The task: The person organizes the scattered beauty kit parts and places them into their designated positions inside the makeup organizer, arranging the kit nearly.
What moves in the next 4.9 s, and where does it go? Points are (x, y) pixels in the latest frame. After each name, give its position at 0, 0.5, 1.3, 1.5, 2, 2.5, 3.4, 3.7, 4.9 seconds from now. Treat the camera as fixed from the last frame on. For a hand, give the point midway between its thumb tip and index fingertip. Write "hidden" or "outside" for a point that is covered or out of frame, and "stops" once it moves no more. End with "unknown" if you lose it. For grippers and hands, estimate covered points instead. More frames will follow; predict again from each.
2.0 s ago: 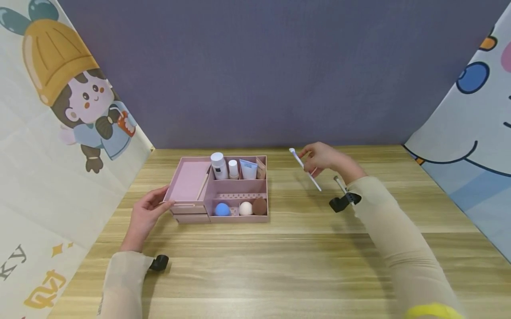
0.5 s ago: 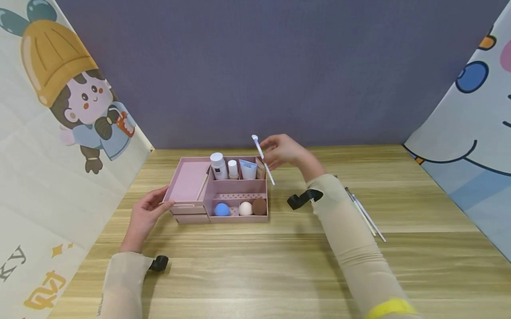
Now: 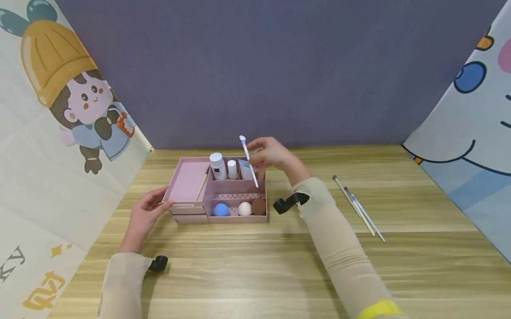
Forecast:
white makeup brush with white bristles: (250, 161) (234, 164) (213, 163) (210, 164) (199, 168) (192, 172) (191, 182) stops
right hand: (249, 155) (234, 157) (215, 157) (213, 158) (200, 163) (192, 167) (191, 173) (190, 173) (219, 179)

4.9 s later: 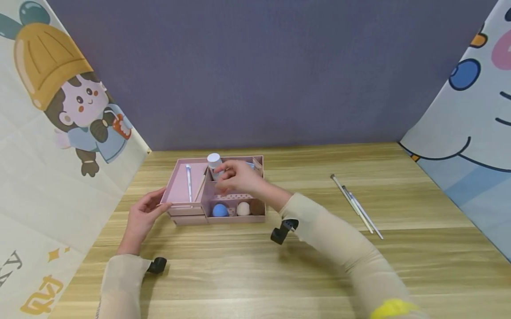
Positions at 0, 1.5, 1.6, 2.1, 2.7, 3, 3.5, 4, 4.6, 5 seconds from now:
slim white makeup brush with gray-brown bristles: (345, 194) (345, 194) (345, 194) (344, 194) (344, 194) (344, 193) (340, 195) (341, 197) (336, 190) (329, 182)
cream makeup brush with dark brown bristles: (358, 210) (358, 210) (358, 210) (358, 210) (358, 210) (358, 210) (362, 215) (367, 218) (375, 214) (384, 209)
pale lavender-white makeup brush: (366, 215) (366, 215) (366, 215) (366, 215) (366, 215) (366, 215) (370, 207) (376, 194) (400, 213) (400, 213)
right hand: (217, 180) (297, 187) (302, 187) (323, 187) (345, 188) (349, 190) (345, 192) (342, 194) (337, 188) (330, 179)

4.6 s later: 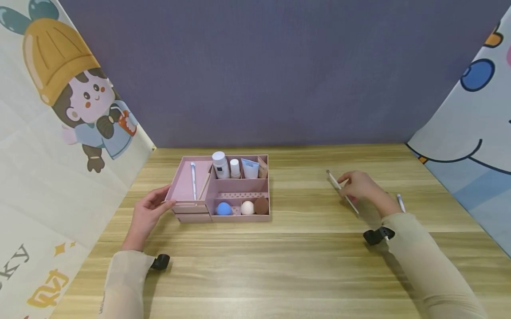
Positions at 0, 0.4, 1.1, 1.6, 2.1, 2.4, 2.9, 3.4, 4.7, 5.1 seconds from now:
slim white makeup brush with gray-brown bristles: (343, 191) (335, 183) (315, 170) (295, 166) (273, 162) (258, 162) (229, 165) (212, 167) (193, 176) (184, 182)
right hand: (343, 189) (336, 180) (316, 168) (295, 162) (273, 159) (257, 159) (228, 162) (211, 164) (193, 178) (192, 178)

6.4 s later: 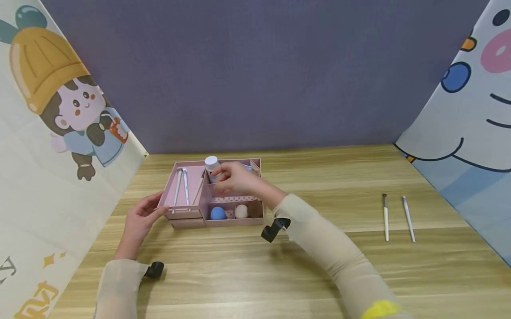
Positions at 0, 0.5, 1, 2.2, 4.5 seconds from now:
right hand: (215, 182) (240, 182) (258, 187) (328, 178) (383, 202)

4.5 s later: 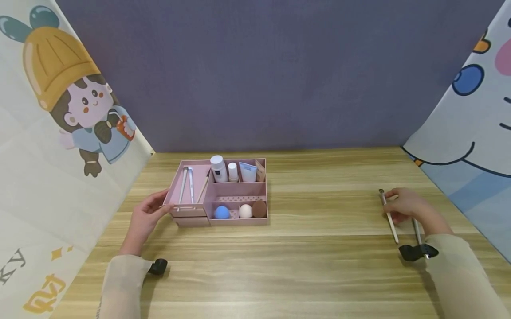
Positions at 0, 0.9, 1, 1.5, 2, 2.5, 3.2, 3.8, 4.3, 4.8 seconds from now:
cream makeup brush with dark brown bristles: (390, 216) (342, 190) (337, 188) (313, 180) (284, 173) (255, 171) (218, 174) (200, 173) (195, 176) (195, 185)
right hand: (390, 206) (341, 177) (336, 175) (312, 167) (282, 161) (252, 158) (216, 163) (200, 160) (196, 165) (195, 170)

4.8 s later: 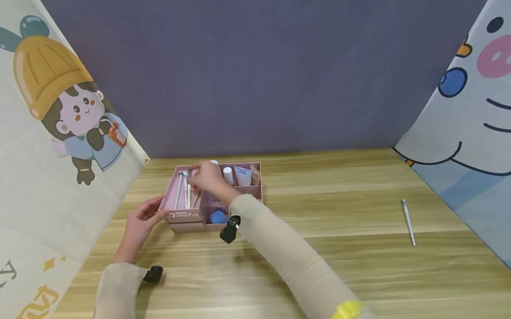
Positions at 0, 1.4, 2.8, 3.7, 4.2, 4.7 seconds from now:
pale lavender-white makeup brush: (409, 222) (409, 222) hidden hidden hidden (393, 213)
right hand: (189, 175) (250, 164) (350, 180) unknown

